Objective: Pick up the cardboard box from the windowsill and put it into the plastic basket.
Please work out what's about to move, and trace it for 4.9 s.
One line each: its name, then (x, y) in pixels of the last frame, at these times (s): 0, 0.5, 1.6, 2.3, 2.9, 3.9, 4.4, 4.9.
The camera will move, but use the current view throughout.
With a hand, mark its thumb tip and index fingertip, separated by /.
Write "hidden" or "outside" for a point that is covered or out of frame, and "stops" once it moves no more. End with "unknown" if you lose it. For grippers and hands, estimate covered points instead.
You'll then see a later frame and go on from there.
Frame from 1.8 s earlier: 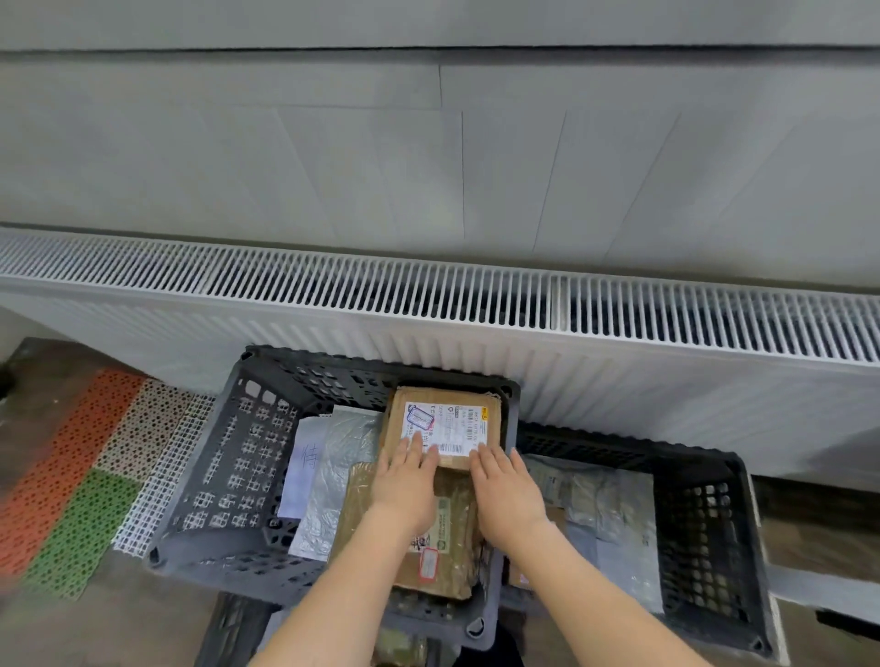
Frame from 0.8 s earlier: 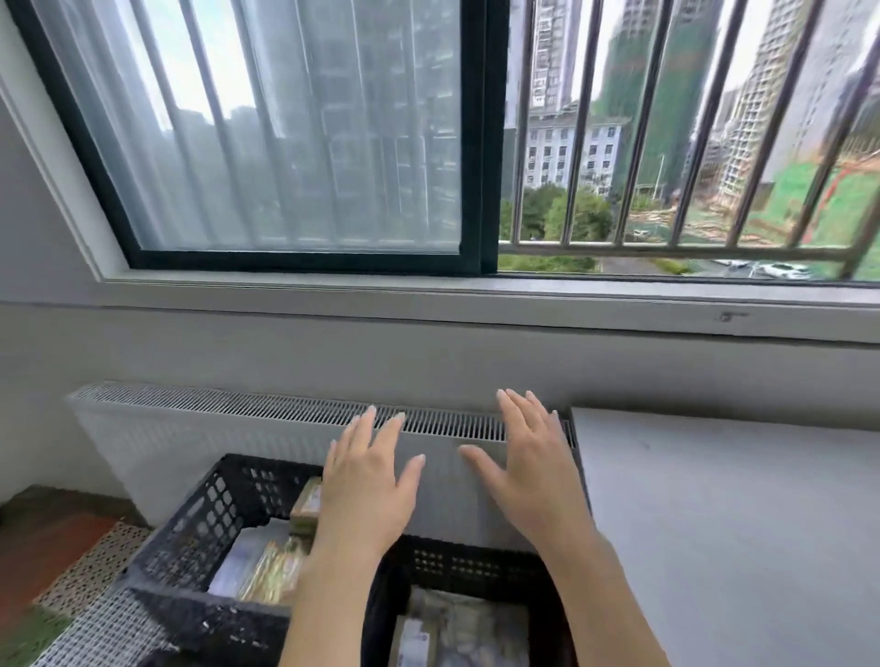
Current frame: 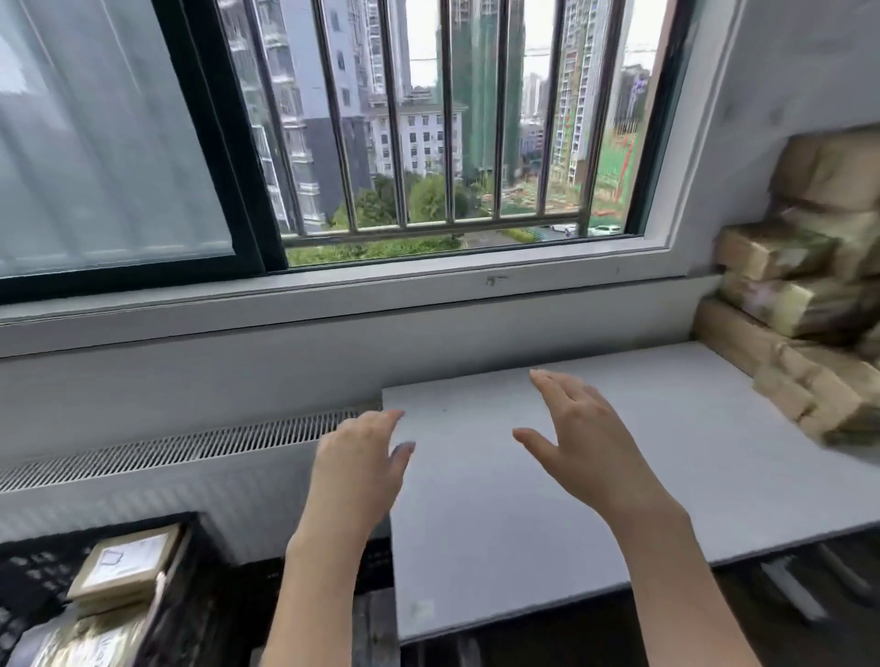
crumpled taped cardboard box with shipping label: (825, 393) (825, 393) (825, 393) (833, 393) (781, 439) (789, 276) (787, 266) (800, 238)
left hand: (413, 429)/(404, 392) (625, 378)/(606, 354) (822, 360)/(789, 348) (841, 389)/(833, 404) (783, 415)/(763, 430) (856, 298)/(858, 271) (829, 285)/(845, 251) (860, 274)/(879, 242)
right hand: (516, 419)/(531, 359) (720, 372)/(722, 335) (873, 353)/(849, 330) outside/(861, 351) (850, 414)/(806, 368) (861, 271)/(849, 290) (877, 294)/(860, 269) (873, 275)/outside

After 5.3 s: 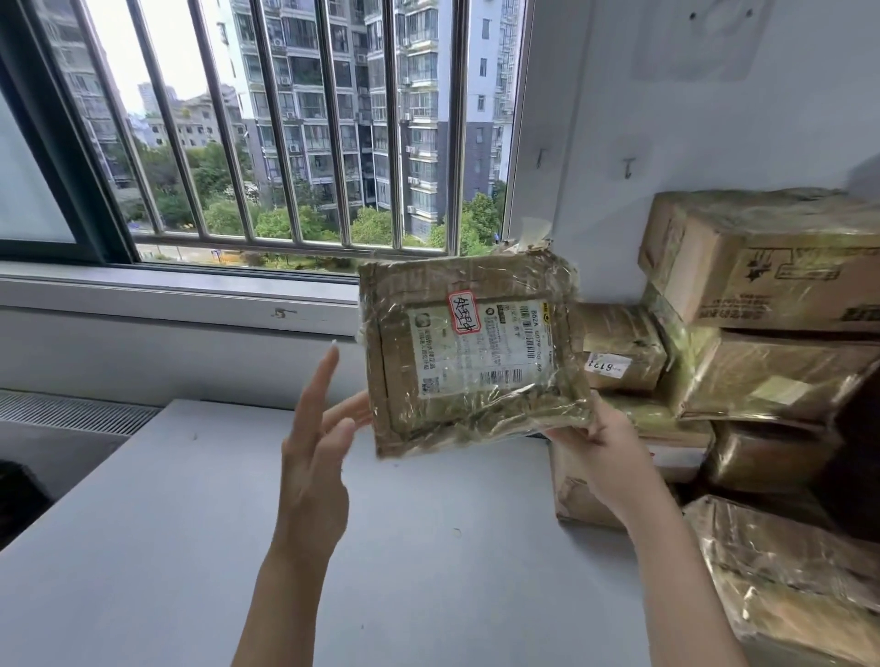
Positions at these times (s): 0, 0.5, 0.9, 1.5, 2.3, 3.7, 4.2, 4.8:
crumpled taped cardboard box with shipping label: (474, 351) (442, 388) (371, 368) (5, 401) outside outside (34, 574) (98, 652)
left hand: (359, 425)/(345, 353) (355, 433)/(327, 326) (319, 437)/(324, 407) (65, 538)/(8, 472) outside outside (17, 618)/(51, 585) outside/(107, 657)
right hand: (533, 420)/(530, 399) (522, 409)/(503, 370) (467, 365)/(442, 313) (143, 508)/(172, 384) outside outside (31, 623)/(76, 575) outside/(135, 663)

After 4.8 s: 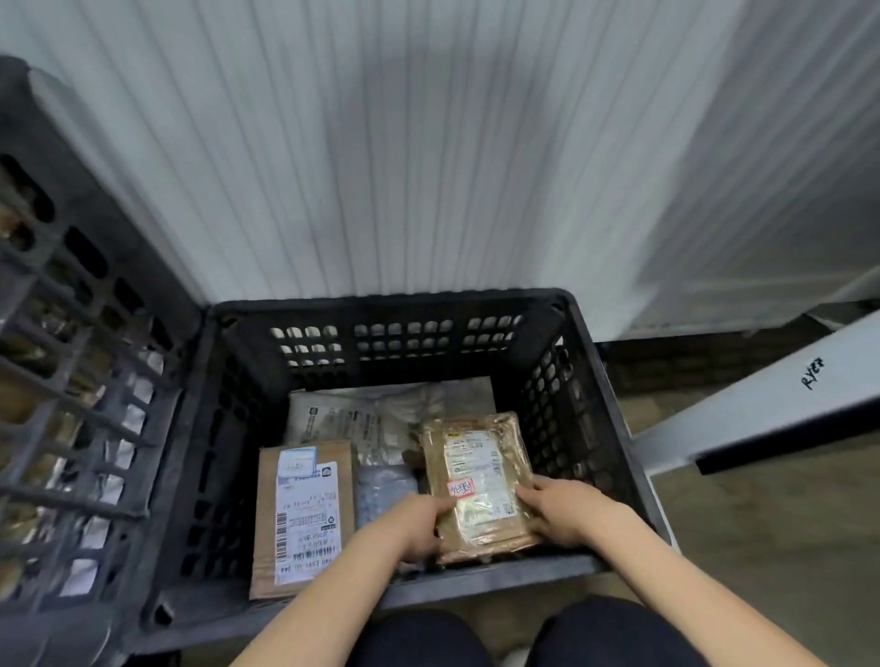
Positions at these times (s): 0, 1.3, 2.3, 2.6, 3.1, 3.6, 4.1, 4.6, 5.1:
crumpled taped cardboard box with shipping label: (477, 485) (479, 490) (615, 542) (615, 542) hidden hidden hidden hidden hidden
left hand: (448, 542)/(458, 489) (443, 543)/(449, 452) (366, 155)/(355, 54) unknown
right hand: (526, 520)/(508, 481) (539, 530)/(493, 454) (568, 302)/(485, 171) unknown

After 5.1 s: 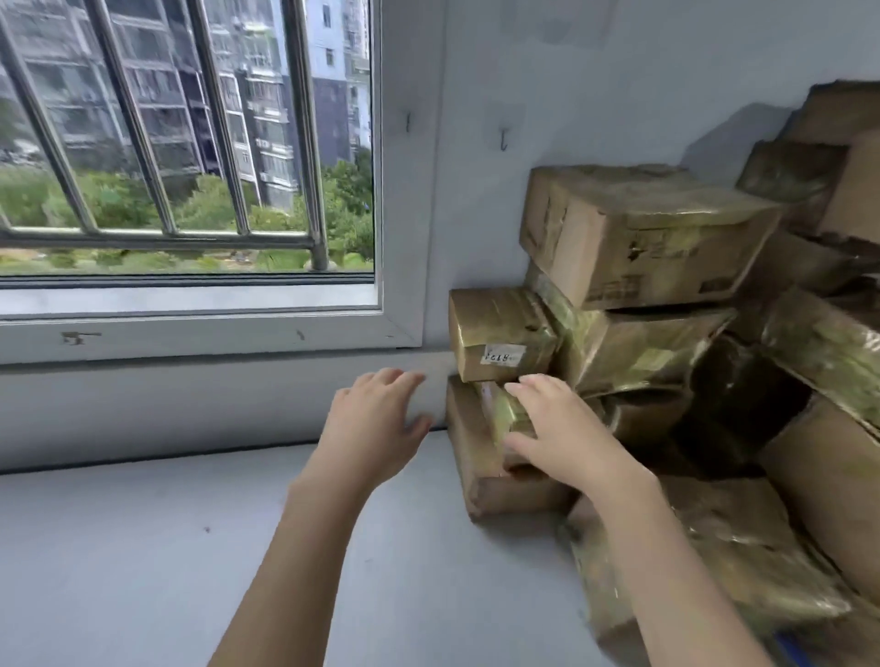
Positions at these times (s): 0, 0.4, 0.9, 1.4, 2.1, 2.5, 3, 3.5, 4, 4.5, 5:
small brown box with red and blue sticker: (500, 333) (500, 333) (490, 337) (415, 346) (451, 383) (456, 387) (472, 309) (337, 333) hidden hidden hidden
left hand: (434, 401)/(426, 358) (473, 359)/(456, 302) (473, 369)/(445, 311) (372, 371)/(362, 352) (369, 392)/(386, 369) (463, 472)/(408, 339) (432, 423)/(416, 389) (300, 465)/(205, 356) unknown
right hand: (502, 428)/(501, 372) (519, 366)/(510, 309) (511, 363)/(519, 316) (446, 405)/(451, 336) (491, 453)/(511, 343) (513, 435)/(540, 318) (505, 442)/(556, 332) (387, 444)/(413, 330) unknown

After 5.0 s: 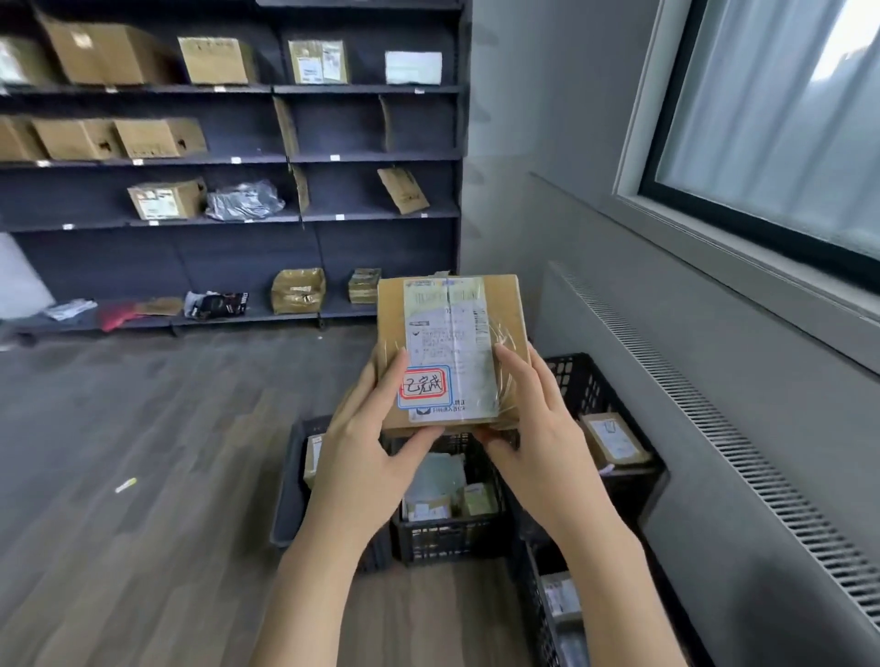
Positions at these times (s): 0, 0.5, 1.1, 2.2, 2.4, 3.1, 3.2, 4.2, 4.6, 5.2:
small brown box with red and blue sticker: (451, 352) (392, 274) (435, 321) (426, 479) (426, 480) (427, 481) (427, 481) (427, 481) hidden hidden
left hand: (437, 429)/(405, 345) (390, 306)/(368, 268) (432, 342)/(424, 324) (429, 501)/(415, 481) (429, 501)/(416, 482) (410, 512)/(416, 488) (409, 509)/(417, 488) (427, 296)/(434, 277) (482, 350)/(505, 321) outside
right hand: (486, 435)/(495, 343) (420, 328)/(419, 276) (446, 353)/(449, 324) (431, 497)/(432, 483) (431, 499)/(432, 485) (437, 516)/(435, 488) (437, 516)/(435, 488) (448, 304)/(458, 278) (524, 373)/(550, 340) outside

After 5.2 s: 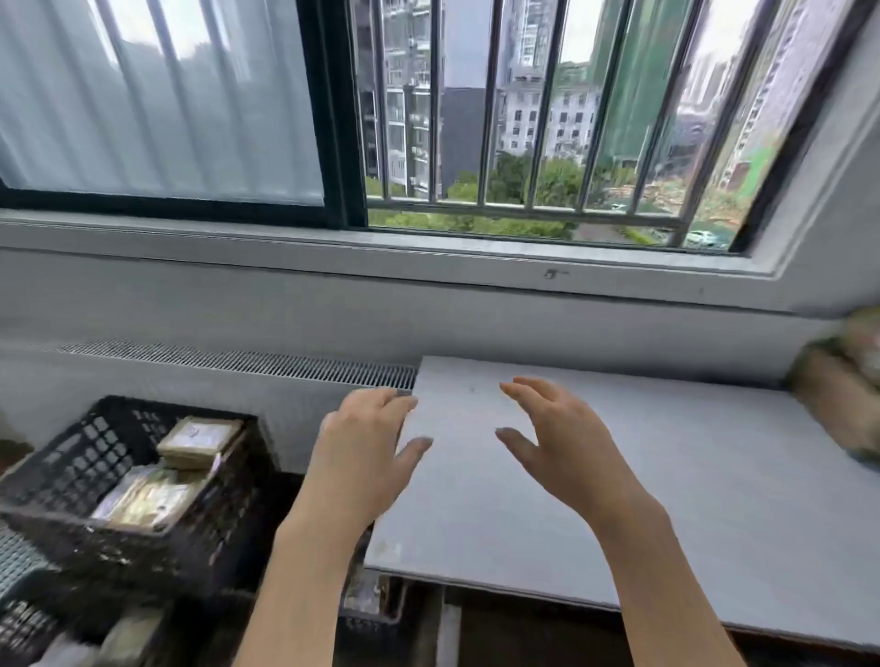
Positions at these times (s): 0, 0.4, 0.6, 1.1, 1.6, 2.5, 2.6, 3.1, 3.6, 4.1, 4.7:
larger tape-wrapped cardboard box with torn seam: hidden outside outside outside outside outside outside outside (874, 435) (810, 348) (789, 345)
left hand: (434, 424)/(420, 378) (605, 380)/(589, 343) (658, 359)/(641, 329) (786, 366)/(765, 343) outside outside outside outside outside outside/(864, 385) (862, 327)/(787, 342)
right hand: (497, 423)/(498, 375) (652, 394)/(651, 347) (700, 373)/(699, 332) (818, 377)/(813, 344) outside outside outside outside outside outside outside

